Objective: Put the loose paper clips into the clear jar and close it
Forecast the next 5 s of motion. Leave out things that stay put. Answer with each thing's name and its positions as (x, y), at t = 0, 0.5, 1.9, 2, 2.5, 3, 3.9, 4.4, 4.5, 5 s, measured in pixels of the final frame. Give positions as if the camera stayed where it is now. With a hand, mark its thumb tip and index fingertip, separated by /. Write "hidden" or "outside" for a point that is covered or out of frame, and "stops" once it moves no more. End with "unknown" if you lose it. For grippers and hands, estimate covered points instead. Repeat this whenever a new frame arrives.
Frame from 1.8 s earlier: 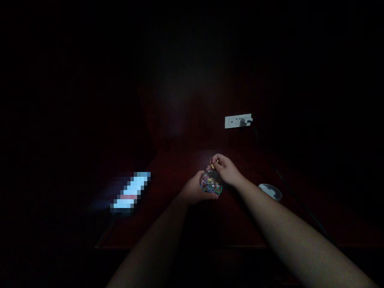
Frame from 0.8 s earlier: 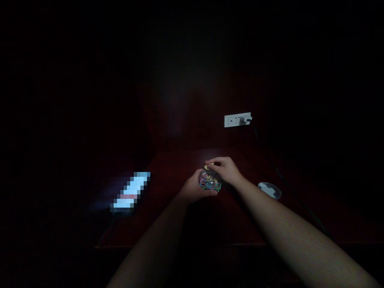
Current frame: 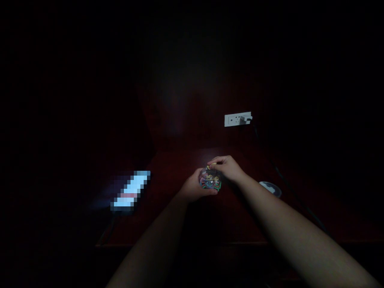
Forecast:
small bunch of yellow paper clips: (210, 166) (211, 165) (213, 166) (213, 165) (217, 166) (218, 166) (209, 166) stops
right hand: (209, 167)/(208, 164) (212, 165)/(210, 163) (211, 164)/(208, 164) (211, 163)/(209, 163) (215, 162)/(213, 167) (218, 166)/(214, 167) (211, 163)/(205, 166) stops

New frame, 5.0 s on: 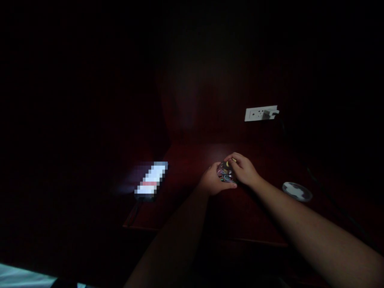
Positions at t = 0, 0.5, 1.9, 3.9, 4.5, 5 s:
round clear lid with white label: (297, 191) (297, 191) (297, 191) (301, 180) (246, 158) (234, 166)
right hand: (230, 160)/(225, 163) (231, 155)/(229, 162) (228, 161)/(225, 164) (282, 167)/(286, 164) (238, 160)/(247, 155) (231, 171)/(235, 163)

